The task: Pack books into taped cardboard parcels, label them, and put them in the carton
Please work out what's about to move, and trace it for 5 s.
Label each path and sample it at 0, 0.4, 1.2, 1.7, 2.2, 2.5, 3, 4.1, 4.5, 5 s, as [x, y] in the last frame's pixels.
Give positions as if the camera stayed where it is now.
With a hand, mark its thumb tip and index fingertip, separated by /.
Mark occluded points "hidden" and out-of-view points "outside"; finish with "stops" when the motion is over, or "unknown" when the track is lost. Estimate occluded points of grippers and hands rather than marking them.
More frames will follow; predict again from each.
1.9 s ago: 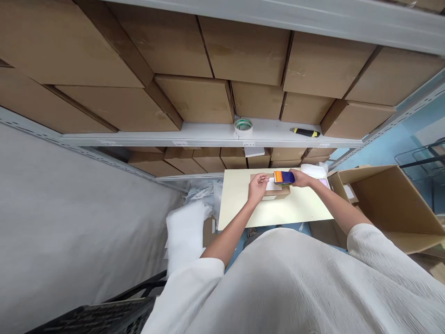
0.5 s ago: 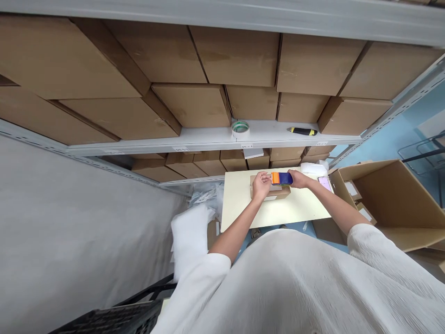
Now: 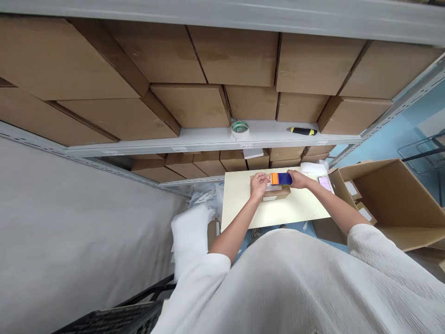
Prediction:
orange and blue tape dispenser: [282, 179] [281, 179] [280, 179] [280, 179] [274, 180] [271, 182] [267, 180] stops
left hand: [269, 178]/[266, 174] [271, 178]/[266, 175] [268, 180]/[264, 177] [267, 179]/[260, 178] [263, 183]/[254, 179] [260, 184]/[253, 181] [253, 183]/[244, 181] [245, 186]/[236, 185] [250, 188]/[242, 186] [250, 189]/[247, 185]
right hand: [289, 185]/[287, 179] [289, 185]/[287, 179] [288, 186]/[286, 179] [288, 186]/[286, 179] [287, 185]/[283, 180] [284, 185]/[279, 180] [281, 185]/[276, 178] [283, 183]/[276, 177] [281, 182]/[274, 177] [280, 183]/[273, 177]

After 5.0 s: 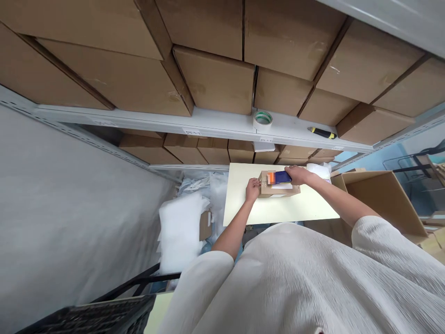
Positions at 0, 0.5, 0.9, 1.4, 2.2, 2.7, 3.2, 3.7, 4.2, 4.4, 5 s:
orange and blue tape dispenser: [280, 177] [280, 178] [287, 177] [315, 178] [313, 183] [302, 181] [302, 181] [311, 185] [321, 180] [319, 176] [298, 137]
left hand: [259, 185]/[257, 180] [271, 188]/[267, 173] [270, 187]/[267, 171] [265, 187]/[265, 172] [265, 187]/[264, 172] [266, 187]/[267, 172] [266, 187]/[268, 172] stops
right hand: [293, 182]/[286, 175] [292, 183]/[286, 176] [300, 184]/[293, 175] [329, 184]/[321, 177] [322, 188]/[316, 180] [306, 189]/[304, 180] [305, 188]/[303, 180] [302, 189]/[303, 181] [320, 184]/[319, 184] [325, 180]/[320, 180] [303, 148]/[300, 139]

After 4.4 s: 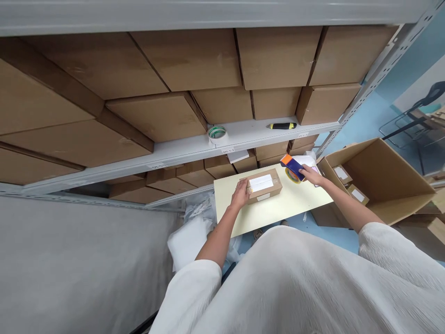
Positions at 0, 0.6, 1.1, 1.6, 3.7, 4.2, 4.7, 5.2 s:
orange and blue tape dispenser: [293, 167] [253, 138] [249, 131] [248, 127] stops
left hand: [250, 193]/[248, 178] [252, 192]/[249, 179] [249, 194]/[249, 179] [248, 194]/[252, 185] [294, 159]/[290, 158] [295, 162]/[292, 161] [302, 161]/[299, 159] [306, 162]/[302, 159]
right hand: [299, 169]/[297, 170] [262, 147]/[256, 139] [257, 135]/[252, 128] [266, 172]/[261, 166] [302, 161]/[298, 158] [299, 158]/[298, 160] [312, 160]/[307, 160] [308, 159]/[305, 161]

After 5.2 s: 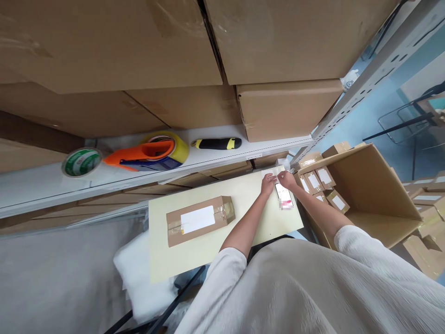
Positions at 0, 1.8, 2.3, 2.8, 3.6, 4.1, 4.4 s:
left hand: [276, 179]/[273, 174] [281, 184]/[281, 175] [281, 187]/[279, 182] [275, 190]/[274, 180] [272, 192]/[273, 181] stops
right hand: [280, 176]/[277, 177] [288, 175]/[287, 170] [284, 184]/[276, 175] [279, 179]/[275, 171] [279, 177]/[277, 168] [276, 178]/[274, 171] [276, 177]/[275, 174]

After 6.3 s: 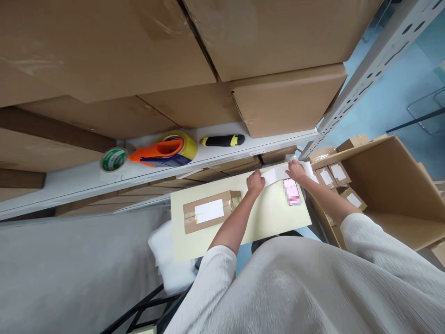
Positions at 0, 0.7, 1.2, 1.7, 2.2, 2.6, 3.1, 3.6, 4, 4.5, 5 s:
white shipping label: [269, 176] [257, 176] [262, 184] [252, 185] [213, 199] [208, 209] [212, 212] [214, 211] [209, 215] [212, 213] [215, 213]
left hand: [259, 179]/[262, 175] [253, 177]/[256, 173] [257, 182]/[262, 178] [244, 184]/[244, 184] [201, 206]/[201, 205] [194, 216]/[197, 222] [197, 220]/[203, 220] [201, 220]/[205, 219] [198, 225]/[207, 214] [204, 224]/[203, 207] [204, 225]/[196, 210]
right hand: [286, 171]/[288, 167] [295, 174]/[294, 169] [291, 187]/[291, 183] [259, 196]/[261, 181] [228, 196]/[229, 194] [221, 205]/[222, 193] [227, 207]/[224, 197] [227, 207]/[224, 197] [218, 216]/[215, 207] [215, 225]/[218, 204] [226, 228]/[235, 201]

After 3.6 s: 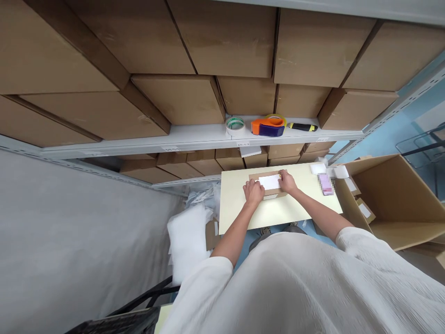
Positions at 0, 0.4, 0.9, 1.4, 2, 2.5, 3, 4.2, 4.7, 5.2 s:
small cardboard parcel: [270, 185] [269, 184] [268, 184] [271, 185] [320, 189] [392, 211] [402, 212] [352, 198] [327, 191] [322, 188]
white shipping label: [270, 182] [269, 182] [268, 183] [272, 183] [320, 187] [390, 210] [402, 211] [351, 197] [327, 192] [321, 189]
left hand: [261, 186]/[262, 188] [261, 188]/[266, 182] [263, 190]/[261, 178] [265, 190]/[257, 178] [310, 191]/[306, 177] [377, 209]/[379, 193] [386, 205]/[392, 196] [347, 190]/[345, 185] [327, 188]/[325, 182] [328, 195]/[324, 189]
right hand: [281, 180]/[277, 173] [276, 184]/[272, 178] [271, 192]/[272, 178] [278, 197]/[286, 177] [321, 205]/[337, 186] [383, 227]/[414, 219] [395, 228]/[419, 223] [359, 204]/[362, 202] [332, 199]/[332, 198] [329, 198]/[329, 197]

